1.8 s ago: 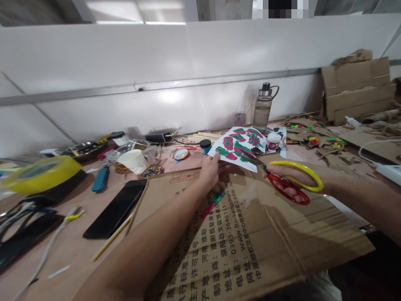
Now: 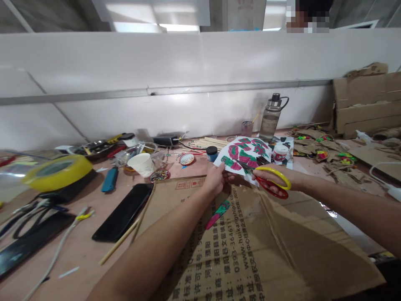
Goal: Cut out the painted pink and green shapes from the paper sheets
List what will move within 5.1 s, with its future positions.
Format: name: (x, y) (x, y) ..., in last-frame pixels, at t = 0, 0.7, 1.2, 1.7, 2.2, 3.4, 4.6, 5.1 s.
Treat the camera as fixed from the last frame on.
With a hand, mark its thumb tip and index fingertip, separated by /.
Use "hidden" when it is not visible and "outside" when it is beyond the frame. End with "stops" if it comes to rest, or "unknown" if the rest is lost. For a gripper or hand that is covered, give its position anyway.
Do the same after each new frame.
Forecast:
scissors with yellow and red handles: (264, 177) (266, 177) (263, 176) (263, 175) (262, 175) (259, 172) (268, 162) (281, 201)
paper sheet with pink and green shapes: (246, 156) (246, 156) (245, 155) (245, 155) (245, 155) (247, 153) (255, 149) (255, 149)
small painted paper piece: hidden hidden hidden hidden hidden hidden (233, 165) (224, 168)
left hand: (227, 163)/(229, 164) (227, 163)/(228, 163) (229, 163)/(231, 165) (229, 163)/(231, 164) (230, 163)/(230, 164) (233, 164)/(235, 167) (229, 162)/(228, 165) (217, 168)/(216, 169)
right hand: (249, 172)/(262, 184) (250, 175)/(262, 184) (247, 176)/(259, 178) (247, 171)/(261, 180) (245, 173)/(259, 180) (244, 167)/(257, 177) (257, 158)/(265, 174) (271, 210)/(274, 210)

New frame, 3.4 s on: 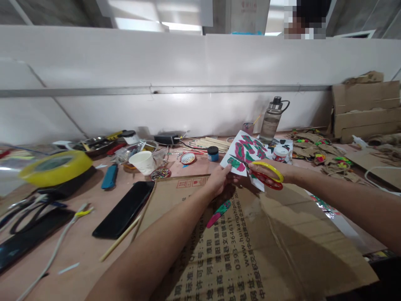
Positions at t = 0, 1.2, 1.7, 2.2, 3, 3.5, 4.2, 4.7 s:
scissors with yellow and red handles: (260, 172) (269, 163) (281, 201) (298, 183) (292, 182) (293, 182) (298, 197) (285, 193)
paper sheet with pink and green shapes: (248, 154) (257, 151) (257, 151) (257, 151) (261, 153) (258, 154) stops
small painted paper piece: hidden (237, 165) (231, 167) (228, 170) stops
left hand: (235, 164)/(236, 167) (231, 162)/(229, 165) (218, 167)/(217, 169) (209, 162)/(203, 175) (235, 153)/(235, 153) (231, 157)/(231, 158) (239, 164)/(238, 164) (244, 170)/(244, 168)
right hand: (246, 167)/(258, 177) (259, 159)/(266, 175) (272, 210)/(274, 210) (289, 191)/(280, 185) (286, 190)/(278, 178) (284, 187)/(279, 179) (281, 191)/(284, 200) (271, 182)/(272, 194)

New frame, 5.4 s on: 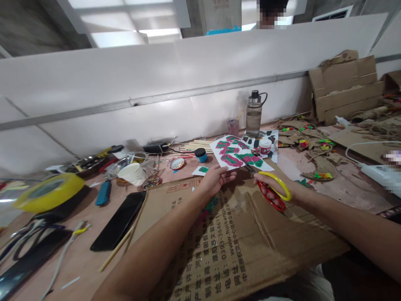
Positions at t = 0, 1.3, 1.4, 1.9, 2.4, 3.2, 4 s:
right hand: (251, 179)/(250, 178) (247, 177)/(256, 185) (247, 176)/(256, 185) (247, 175)/(252, 183) (248, 177)/(257, 185) (250, 177)/(259, 185) (251, 175)/(261, 188)

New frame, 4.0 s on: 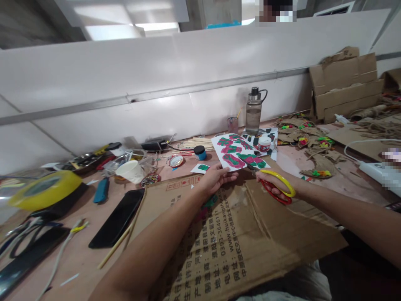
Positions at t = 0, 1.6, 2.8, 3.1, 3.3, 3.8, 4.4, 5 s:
scissors with yellow and red handles: (267, 180) hidden (261, 178) (261, 178) (261, 178) (261, 178) (274, 174) (263, 172)
left hand: (231, 170)/(232, 166) (233, 170)/(235, 169) (233, 170)/(235, 169) (232, 171)/(235, 169) (233, 171)/(234, 170) (229, 167)/(230, 165) (212, 153)/(219, 155) (225, 170)/(221, 163)

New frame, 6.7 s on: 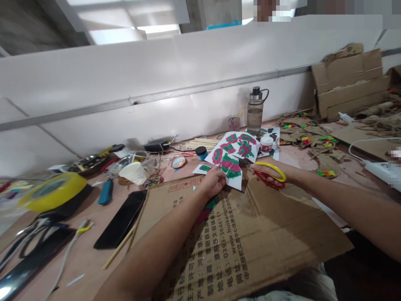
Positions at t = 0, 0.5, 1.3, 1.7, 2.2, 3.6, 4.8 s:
scissors with yellow and red handles: (261, 171) (257, 169) (264, 172) (266, 174) (269, 173) (267, 174) (263, 175)
left hand: (227, 178)/(218, 171) (228, 179)/(218, 172) (225, 166)/(222, 164) (231, 165)/(229, 163) unknown
right hand: (245, 166)/(256, 175) (242, 163)/(253, 175) (248, 169)/(258, 177) (251, 169)/(259, 177) (254, 168)/(267, 178) (251, 168)/(257, 179) (250, 167)/(262, 181)

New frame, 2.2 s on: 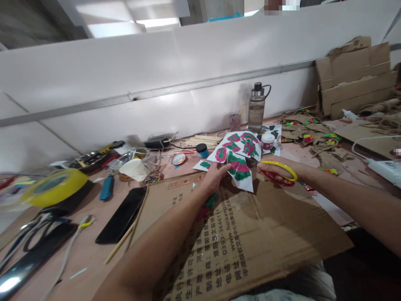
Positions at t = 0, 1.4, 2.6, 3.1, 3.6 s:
right hand: (255, 166)/(268, 175) (252, 166)/(257, 177) (250, 164)/(262, 179) (250, 164)/(260, 176) (249, 165)/(258, 177)

